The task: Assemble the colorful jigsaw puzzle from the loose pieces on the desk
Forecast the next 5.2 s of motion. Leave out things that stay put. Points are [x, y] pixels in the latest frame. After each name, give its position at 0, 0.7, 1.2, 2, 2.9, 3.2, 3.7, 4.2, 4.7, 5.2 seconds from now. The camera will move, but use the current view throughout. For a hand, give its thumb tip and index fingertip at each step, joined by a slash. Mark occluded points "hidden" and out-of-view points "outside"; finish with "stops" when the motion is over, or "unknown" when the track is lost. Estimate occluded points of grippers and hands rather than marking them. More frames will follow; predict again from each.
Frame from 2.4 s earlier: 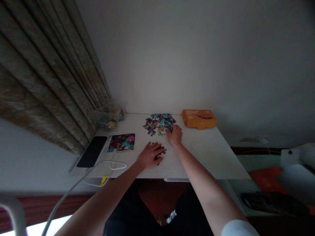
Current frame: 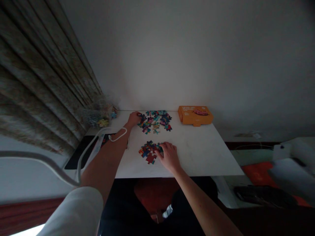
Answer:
dark multicolored jigsaw piece: [140, 115] [142, 151] hidden hidden hidden hidden hidden hidden hidden hidden
orange and green jigsaw piece: hidden hidden hidden hidden [140, 127] [141, 126] [139, 125] [148, 144] hidden hidden
left hand: [142, 118]/[141, 115] [143, 152]/[147, 147] [155, 160]/[156, 150] [154, 160]/[157, 150] [147, 146]/[149, 139] [143, 130]/[141, 124] [139, 127]/[138, 123] [147, 147]/[150, 142] [152, 148]/[154, 142] [152, 121]/[150, 115]
right hand: [156, 150]/[159, 147] [158, 150]/[159, 147] [145, 126]/[146, 123] unknown

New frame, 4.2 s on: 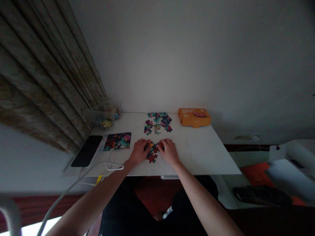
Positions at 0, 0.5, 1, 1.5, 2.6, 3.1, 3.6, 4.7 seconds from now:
teal patterned jigsaw piece: hidden hidden hidden hidden hidden [158, 115] [145, 147] hidden
left hand: [149, 147]/[151, 142] [153, 148]/[155, 142] [153, 122]/[152, 117] [157, 123]/[158, 119] [160, 118]/[160, 114] [159, 118]/[159, 112] [144, 149]/[147, 144] [150, 155]/[152, 146]
right hand: [158, 145]/[159, 144] [163, 127]/[165, 122] [170, 124]/[173, 122] [165, 123]/[170, 121] [165, 123]/[169, 121] [164, 124]/[168, 121] [164, 124]/[168, 121] [154, 116]/[156, 114]

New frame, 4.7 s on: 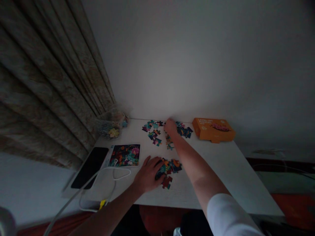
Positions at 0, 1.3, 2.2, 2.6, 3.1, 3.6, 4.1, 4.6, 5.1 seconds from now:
pink and dark jigsaw piece: [161, 123] [168, 120] hidden hidden hidden hidden hidden hidden hidden
left hand: [162, 175]/[165, 163] [161, 174]/[165, 163] [162, 171]/[164, 160] [160, 148]/[161, 142] [157, 134]/[156, 129] [169, 141]/[170, 137] [176, 174]/[176, 161] [174, 173]/[175, 162] [173, 173]/[175, 163]
right hand: [165, 125]/[167, 122] [166, 123]/[166, 122] [171, 165]/[170, 160] [172, 169]/[169, 162] [171, 168]/[171, 161] [177, 162]/[176, 157] [181, 155]/[181, 150] [165, 134]/[165, 130] [169, 131]/[172, 127]

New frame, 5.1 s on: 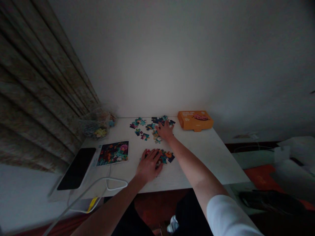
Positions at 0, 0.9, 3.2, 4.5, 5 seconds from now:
left hand: [161, 163]/[162, 153] [161, 163]/[163, 153] [150, 145]/[152, 139] [149, 143]/[151, 140] [148, 143]/[150, 140]

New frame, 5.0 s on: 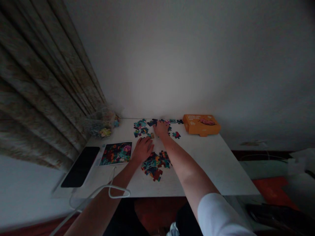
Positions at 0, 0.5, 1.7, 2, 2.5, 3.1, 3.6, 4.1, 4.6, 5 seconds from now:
red and teal jigsaw piece: [177, 135] [177, 135] [176, 143] [165, 157] hidden hidden hidden hidden hidden hidden
left hand: [152, 145]/[153, 142] [153, 146]/[153, 142] [151, 143]/[152, 140] [144, 145]/[148, 143] [158, 167]/[159, 155] [159, 171]/[160, 160] [156, 169]/[158, 161] [152, 168]/[152, 159] [146, 161]/[151, 156] [148, 166]/[154, 159]
right hand: [154, 125]/[157, 123] [162, 126]/[162, 121] [175, 142]/[175, 142] [164, 156]/[165, 153] [161, 158]/[161, 151] [165, 164]/[164, 154] [171, 162]/[170, 155] [171, 161]/[168, 157] [173, 160]/[169, 155] [166, 160]/[167, 153]

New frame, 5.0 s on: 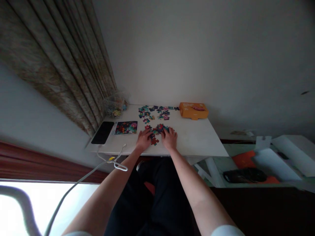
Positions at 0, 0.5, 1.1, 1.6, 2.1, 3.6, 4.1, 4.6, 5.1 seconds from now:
orange and blue jigsaw piece: hidden hidden hidden [157, 131] [157, 132] [155, 133] [162, 134] [163, 131] [168, 129]
orange and red jigsaw piece: hidden hidden hidden hidden [142, 134] [143, 136] [141, 133] [159, 132] [162, 134]
left hand: [149, 137]/[154, 133] [156, 141]/[158, 137] [148, 138]/[151, 135] [147, 139]/[149, 135] [154, 140]/[157, 137] [142, 138]/[142, 134] [141, 137]/[142, 133] [161, 132]/[158, 130] [160, 142]/[162, 136]
right hand: [163, 133]/[163, 129] [168, 132]/[167, 129] [171, 134]/[170, 129] [164, 132]/[163, 128] [158, 134]/[155, 131] [156, 135]/[155, 135] [163, 134]/[162, 133] [165, 131]/[165, 129] [166, 129]/[168, 127]

